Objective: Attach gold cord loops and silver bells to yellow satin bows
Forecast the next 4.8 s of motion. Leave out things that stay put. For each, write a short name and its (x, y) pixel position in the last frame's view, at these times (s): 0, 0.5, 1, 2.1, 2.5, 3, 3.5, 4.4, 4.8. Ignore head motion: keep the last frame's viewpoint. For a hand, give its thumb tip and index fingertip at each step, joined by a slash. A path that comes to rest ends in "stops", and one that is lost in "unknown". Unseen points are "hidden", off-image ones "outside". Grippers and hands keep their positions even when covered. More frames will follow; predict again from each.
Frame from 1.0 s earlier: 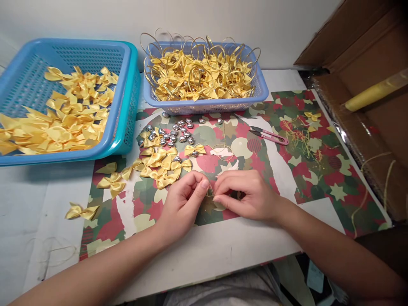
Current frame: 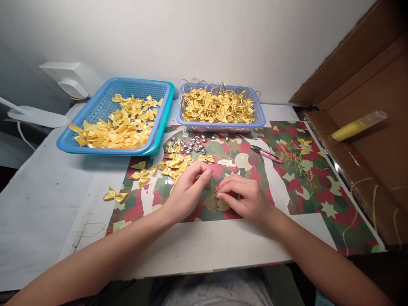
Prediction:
thin sewing needle: (212, 173) (206, 161) hidden (210, 170) (208, 172) (196, 165) (202, 181) (209, 194) (211, 198)
left hand: (212, 169)/(211, 181) (207, 158)/(204, 168) (203, 176)/(203, 174) (213, 182)/(210, 186) (209, 173)/(202, 183) (197, 164)/(195, 170) (201, 180)/(199, 187) (211, 187)/(202, 202) (212, 191)/(207, 205)
right hand: (219, 193)/(220, 201) (220, 194)/(221, 202) (217, 196)/(220, 203) (215, 196)/(218, 204) (216, 196)/(219, 204) (217, 197)/(220, 205) (218, 195)/(224, 204) (221, 186)/(227, 195) (220, 187)/(226, 196)

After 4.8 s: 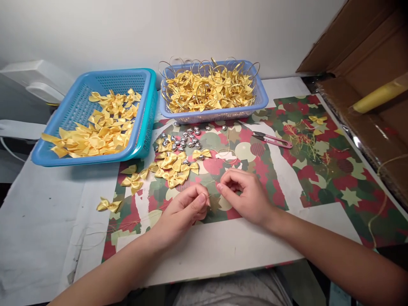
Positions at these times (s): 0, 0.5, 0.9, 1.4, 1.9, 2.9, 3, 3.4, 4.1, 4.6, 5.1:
thin sewing needle: (208, 201) (206, 202) (205, 202) (206, 202) (205, 208) (208, 195) (208, 194) (208, 195) (207, 193) (207, 194) (209, 191)
thin yellow thread: (212, 189) (212, 194) (209, 193) (207, 195) (208, 191) (208, 200) (208, 200) (206, 200) (204, 199) (204, 200) (204, 197)
left hand: (208, 194)/(205, 209) (210, 214)/(213, 227) (204, 195)/(199, 212) (203, 199)/(202, 212) (205, 208)/(205, 219) (205, 201)/(198, 218) (206, 202)/(199, 219) (203, 196)/(198, 211) stops
right hand: (220, 185)/(226, 195) (219, 186)/(226, 194) (217, 191)/(224, 199) (214, 201)/(220, 208) (214, 206)/(219, 212) (214, 194)/(212, 199) (212, 194)/(211, 196) (210, 188)/(215, 192) (212, 188)/(214, 192) (212, 190)/(214, 194) (213, 187)/(216, 188)

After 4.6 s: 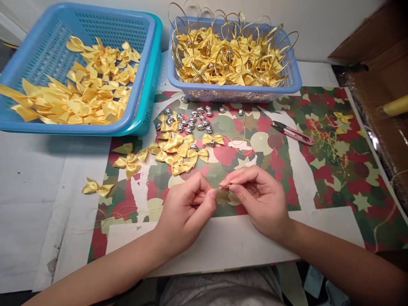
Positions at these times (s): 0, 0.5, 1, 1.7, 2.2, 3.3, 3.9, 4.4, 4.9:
left hand: (215, 189)/(207, 206) (215, 187)/(207, 205) (214, 188)/(204, 205) (217, 204)/(213, 221) (218, 194)/(209, 212) (218, 195)/(212, 211) (218, 196)/(214, 212) (217, 195)/(214, 212) (219, 194)/(218, 209)
right hand: (229, 184)/(233, 189) (230, 180)/(234, 181) (224, 186)/(210, 210) (227, 185)/(224, 193) (232, 187)/(232, 196) (228, 194)/(225, 199) (228, 192)/(224, 198) (229, 193)/(224, 197) (233, 191)/(225, 195)

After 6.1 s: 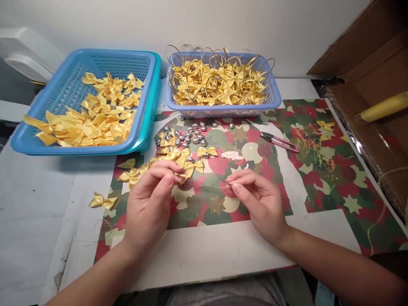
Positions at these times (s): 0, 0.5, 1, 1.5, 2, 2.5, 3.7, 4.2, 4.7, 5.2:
thin sewing needle: (226, 185) (227, 184) (220, 209) (215, 208) (213, 200) (233, 156) hidden hidden hidden (220, 31)
thin yellow thread: (203, 185) (207, 186) (216, 210) (213, 210) (213, 205) (227, 165) hidden hidden hidden hidden
left hand: (173, 173)/(178, 185) (184, 178)/(186, 189) (214, 198)/(214, 215) (208, 193)/(211, 218) (207, 190)/(209, 211) (230, 163)/(220, 170) unknown
right hand: (234, 185)/(232, 193) (233, 183)/(232, 192) (225, 207)/(226, 214) (222, 210)/(219, 219) (220, 204)/(213, 210) (247, 163)/(248, 180) unknown

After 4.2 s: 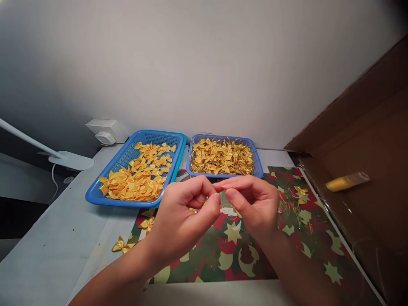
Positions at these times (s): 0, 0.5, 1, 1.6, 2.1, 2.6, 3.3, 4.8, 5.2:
pink thread snips: (267, 203) (267, 203) (267, 203) (267, 203) (267, 203) (260, 200) (257, 216) (262, 212) hidden
thin sewing needle: (222, 192) (222, 190) (223, 185) (234, 191) (236, 182) (230, 180) (237, 190) (238, 219) (241, 243)
thin yellow thread: (221, 197) (221, 195) (222, 190) (235, 201) (241, 204) (238, 200) (242, 209) (242, 240) (242, 259)
left hand: (219, 195)/(207, 213) (220, 194)/(206, 211) (220, 184)/(215, 201) (234, 192)/(234, 209) (235, 190)/(232, 205) (232, 188)/(231, 200) (239, 203)/(235, 219) (242, 222)/(238, 239) (250, 262)/(237, 274)
right hand: (225, 191)/(223, 192) (224, 190)/(222, 191) (228, 185)/(227, 189) (235, 187)/(234, 198) (242, 180)/(239, 178) (258, 199)/(259, 196) (261, 219)/(245, 210) (264, 214)/(262, 212) (250, 257)/(238, 229)

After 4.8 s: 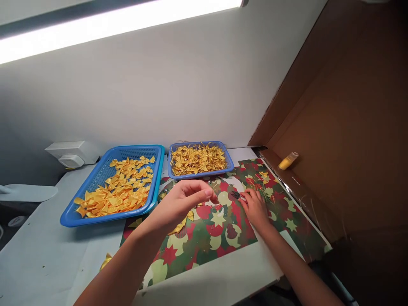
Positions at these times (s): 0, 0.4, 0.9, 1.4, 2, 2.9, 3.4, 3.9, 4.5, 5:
thin sewing needle: (212, 190) (213, 198) (204, 183) (206, 183) (204, 183) (202, 183) (201, 181) (203, 176) (206, 177) (196, 181)
thin yellow thread: (216, 202) (215, 207) (201, 191) (204, 193) (201, 188) (199, 186) (198, 183) (204, 184) (206, 184) (195, 185)
left hand: (214, 190)/(214, 205) (217, 203)/(214, 218) (196, 187)/(198, 202) (197, 188)/(196, 204) (196, 187)/(197, 203) (196, 183)/(192, 203) (196, 181)/(191, 199) (200, 181)/(203, 193) (201, 179)/(199, 194) (191, 175)/(191, 192)
right hand: (239, 197)/(238, 197) (217, 201)/(212, 195) (209, 179)/(209, 180) (210, 180)/(213, 181) (210, 181)/(212, 181) (206, 182)/(207, 182) (205, 179)/(205, 178) (206, 177)/(207, 178) (210, 173)/(211, 176) (197, 180)/(202, 173)

